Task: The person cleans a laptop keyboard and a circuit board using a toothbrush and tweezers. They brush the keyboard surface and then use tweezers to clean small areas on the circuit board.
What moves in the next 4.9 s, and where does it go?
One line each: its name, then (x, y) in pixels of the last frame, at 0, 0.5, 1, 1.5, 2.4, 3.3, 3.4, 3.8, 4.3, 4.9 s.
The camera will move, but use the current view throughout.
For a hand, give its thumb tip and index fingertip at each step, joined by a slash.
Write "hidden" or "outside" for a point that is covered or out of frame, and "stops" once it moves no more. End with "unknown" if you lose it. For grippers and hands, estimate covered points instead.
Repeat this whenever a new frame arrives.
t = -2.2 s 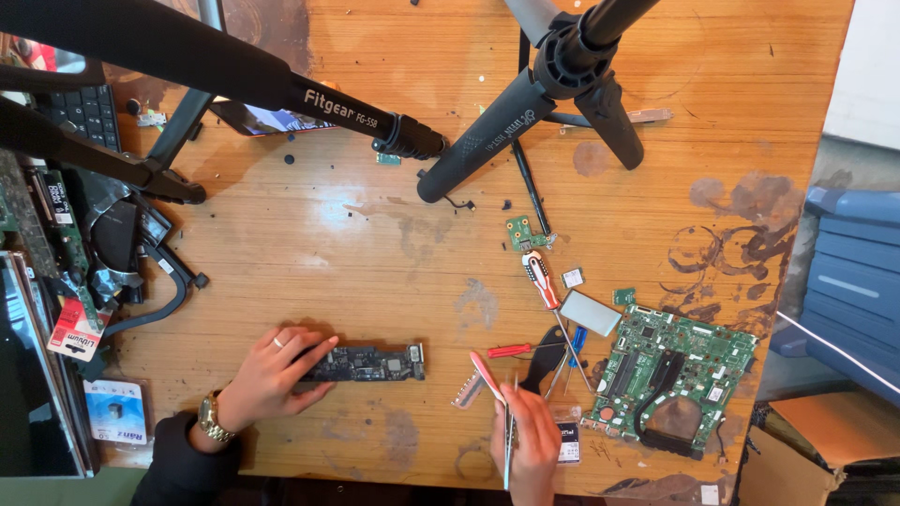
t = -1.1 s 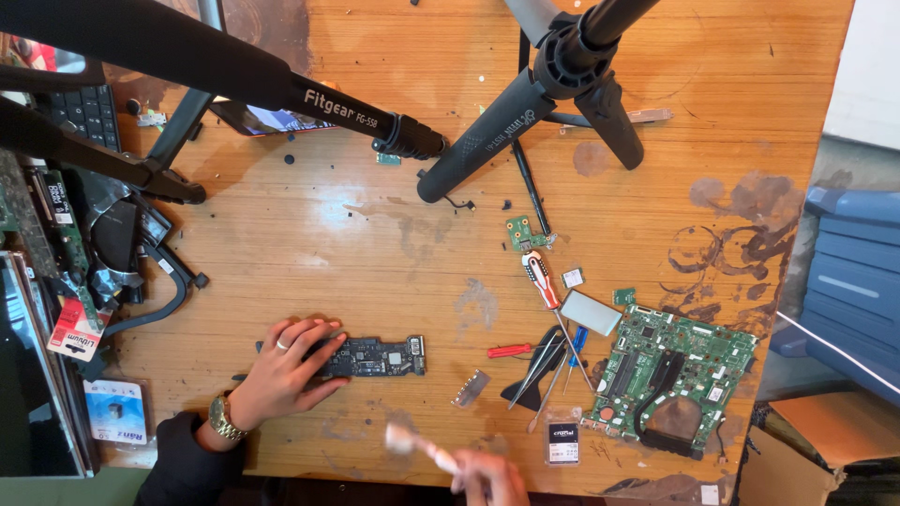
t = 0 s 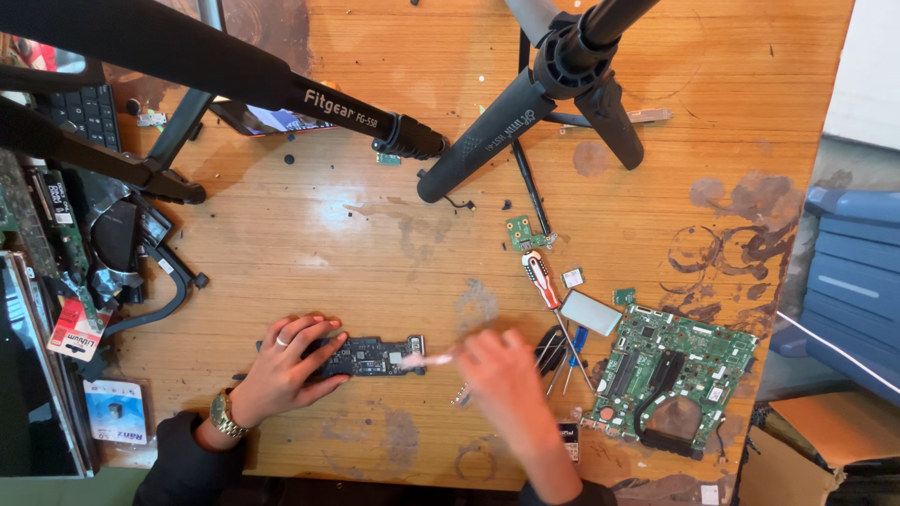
narrow black circuit board: (345, 357) (344, 357) (342, 356) (341, 356) (331, 356) (334, 352) (333, 358) (332, 359) (241, 376) (18, 212)
pink toothbrush: (461, 357) (461, 355) (466, 362) (407, 348) (351, 341) (345, 363) (361, 350) (442, 356) (445, 359) (435, 373)
left hand: (344, 380)/(342, 338) (344, 380)/(342, 337) (287, 391)/(276, 337) (266, 384)/(268, 339) (265, 383)/(268, 340) (267, 380)/(267, 339) (266, 380)/(265, 339) (273, 376)/(267, 328) (209, 381)/(171, 353) (29, 256)/(41, 267)
right hand: (465, 360)/(456, 351) (468, 367)/(457, 351) (468, 365)/(470, 353) (395, 352)/(392, 344) (343, 352)/(340, 334) (347, 370)/(341, 352) (359, 360)/(354, 341) (445, 358)/(449, 349) (445, 364)/(448, 355) (439, 381)/(434, 368)

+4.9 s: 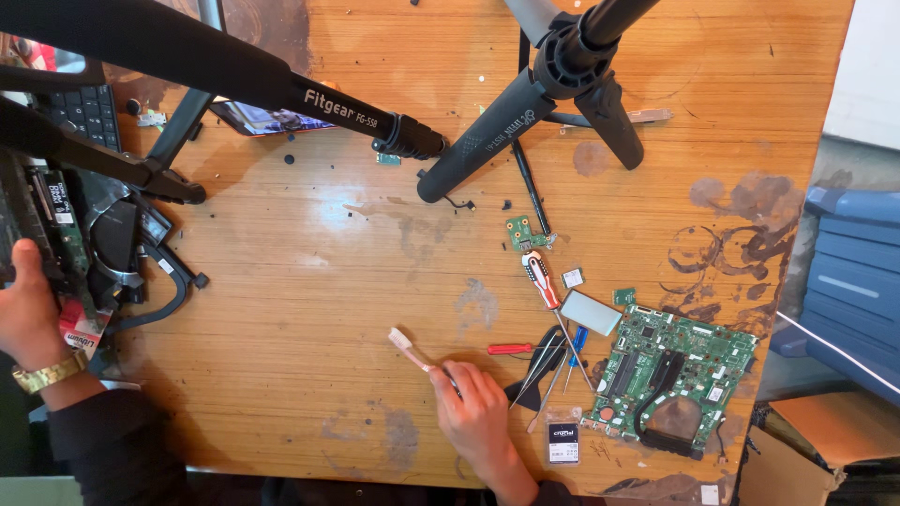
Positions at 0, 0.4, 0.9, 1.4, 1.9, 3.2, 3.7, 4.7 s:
narrow black circuit board: (20, 211) (18, 190) hidden hidden hidden hidden hidden hidden
pink toothbrush: (436, 372) (428, 376) (426, 378) (427, 378) (426, 378) (428, 377) (443, 369) (481, 394)
black laptop keyboard: (82, 119) (82, 119) (82, 119) (93, 185) (93, 189) (32, 267) (124, 295) (338, 360)
left hand: (31, 255)/(42, 266) (111, 251)/(24, 231) (107, 241)/(53, 217) (103, 230)/(76, 224) (119, 236)/(60, 227) (26, 319)/(37, 324) (32, 354)/(54, 353) (264, 333)/(264, 315)
right hand: (440, 381)/(434, 367) (431, 388)/(424, 370) (428, 389)/(422, 372) (430, 389)/(425, 371) (429, 389)/(424, 372) (430, 390)/(424, 372) (446, 377)/(442, 363) (407, 364)/(416, 329)

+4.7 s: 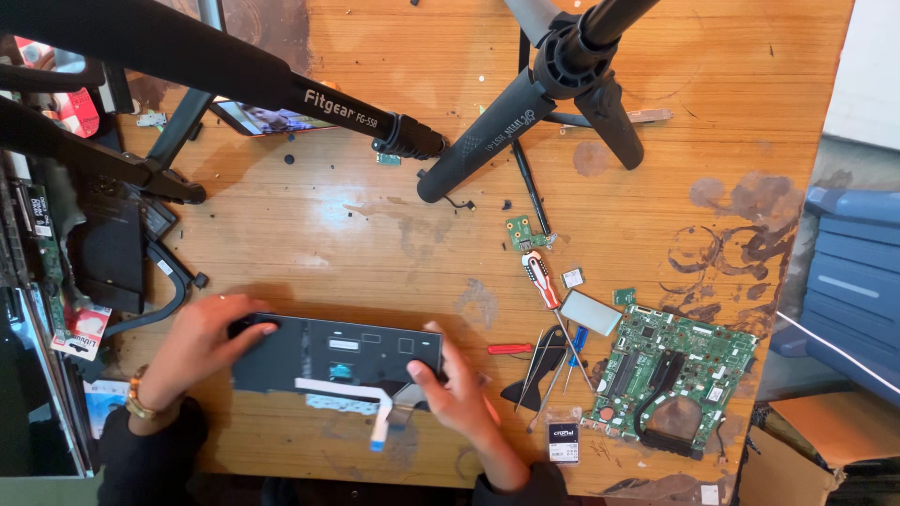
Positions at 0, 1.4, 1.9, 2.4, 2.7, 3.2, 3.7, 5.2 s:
pink toothbrush: (481, 394) (499, 350) stops
black laptop keyboard: (337, 360) (330, 343) (346, 329) (346, 331) (340, 327) (324, 341) (339, 327) (344, 321)
left hand: (264, 332)/(264, 315) (211, 327)/(230, 322) (238, 304)/(239, 283) (241, 317)/(236, 283) (231, 319)/(220, 288) (217, 311)/(214, 289) (220, 352)/(227, 347) (404, 347)/(401, 343)
right hand: (407, 364)/(416, 329) (426, 339)/(424, 323) (450, 319)/(455, 287) (449, 320)/(447, 293) (439, 340)/(449, 294) (418, 363)/(432, 305) (417, 379)/(394, 360) (415, 340)/(419, 340)

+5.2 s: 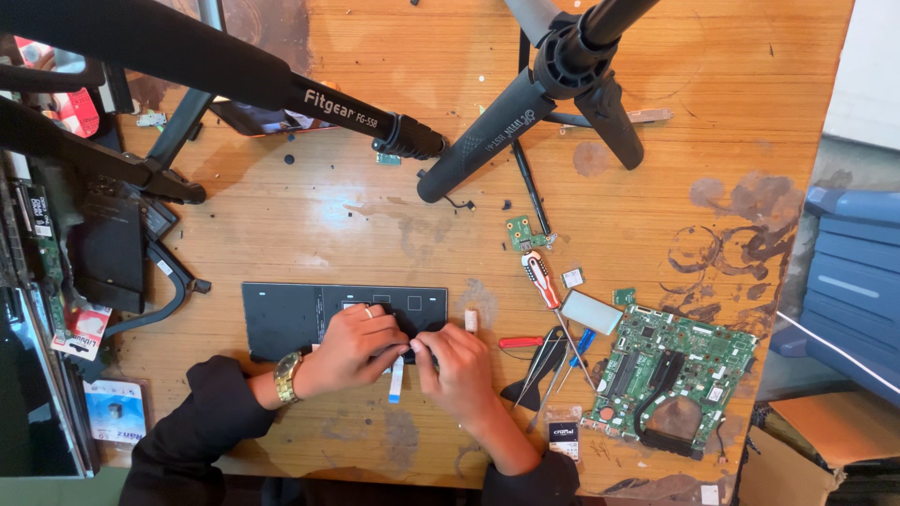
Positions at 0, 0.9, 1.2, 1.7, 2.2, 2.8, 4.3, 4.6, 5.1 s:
pink toothbrush: (471, 337) (478, 361) (495, 348) (481, 346) (471, 350) (494, 344) (550, 317) (550, 314) (512, 325)
small flat metal blade: (473, 393) (473, 393) (473, 393) (473, 393) (473, 393) (473, 393) (473, 393) (483, 388) (494, 360)
left hand: (405, 349)/(402, 344) (412, 344)/(400, 342) (409, 352)/(409, 342) (405, 377)/(418, 355) (401, 378)/(417, 354) (398, 377)/(418, 355) (398, 377)/(417, 355) (391, 375)/(416, 354) (385, 373)/(416, 354)
right hand: (415, 341)/(420, 342) (454, 359)/(492, 362) (482, 343)/(499, 349) (475, 350)/(485, 341) (459, 350)/(462, 341) (459, 343)/(468, 337) (520, 354)/(533, 353) (480, 400)/(488, 375) (498, 380)/(499, 363)

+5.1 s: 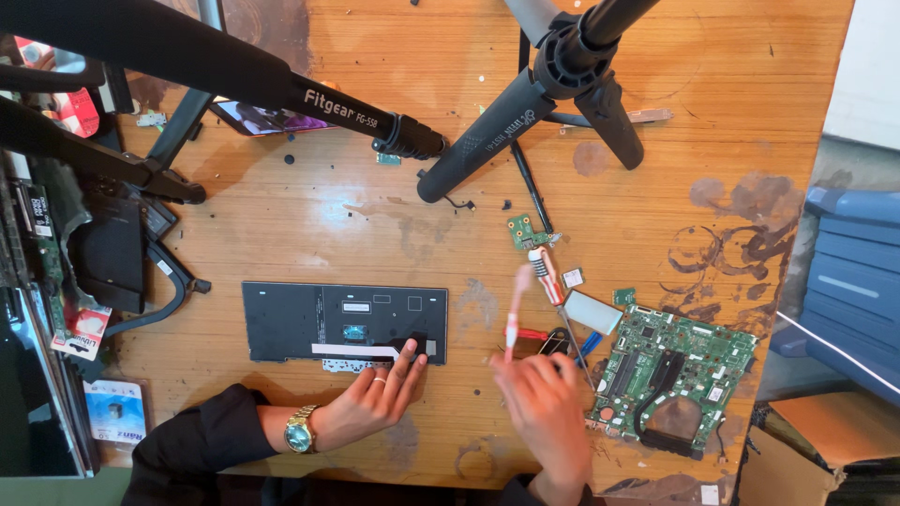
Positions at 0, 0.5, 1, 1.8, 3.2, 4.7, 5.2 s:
small flat metal blade: (494, 361) (471, 343) (419, 328) (419, 329) (417, 329) (424, 325) (427, 326)
right hand: (498, 381)/(499, 364) (469, 353)/(470, 341) (431, 336)/(425, 322) (419, 334)/(429, 335) (418, 333)/(425, 332) (421, 335)/(427, 335) (424, 334)/(431, 337)

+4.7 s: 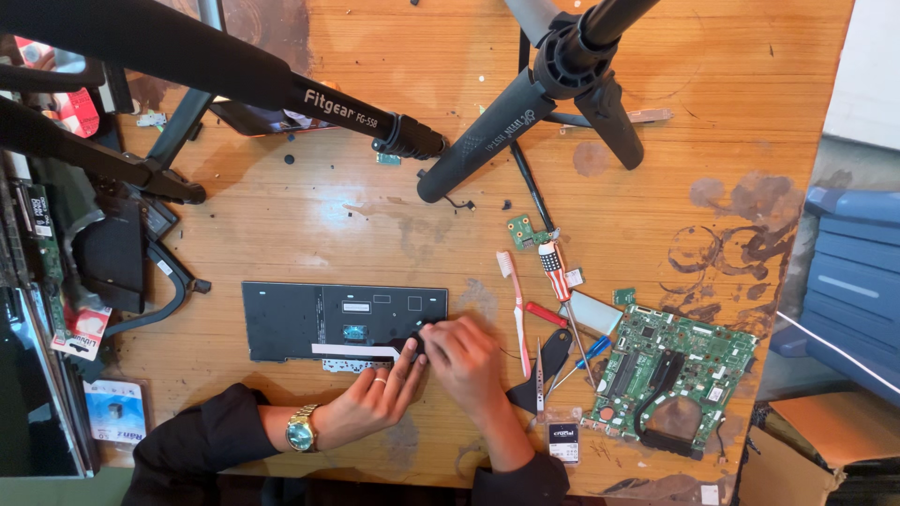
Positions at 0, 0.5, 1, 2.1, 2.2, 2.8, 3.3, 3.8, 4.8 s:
small flat metal blade: (425, 325) (427, 326) (417, 337) (440, 323) (449, 337) (437, 307) (424, 314) (417, 316) (442, 326)
right hand: (421, 335)/(428, 335) (424, 334)/(432, 336) (424, 337)/(428, 332) (440, 326)/(447, 323) (435, 328)/(442, 324) (433, 314)/(437, 305) (427, 323)/(424, 309) (426, 327)/(417, 311) (434, 317)/(434, 305)

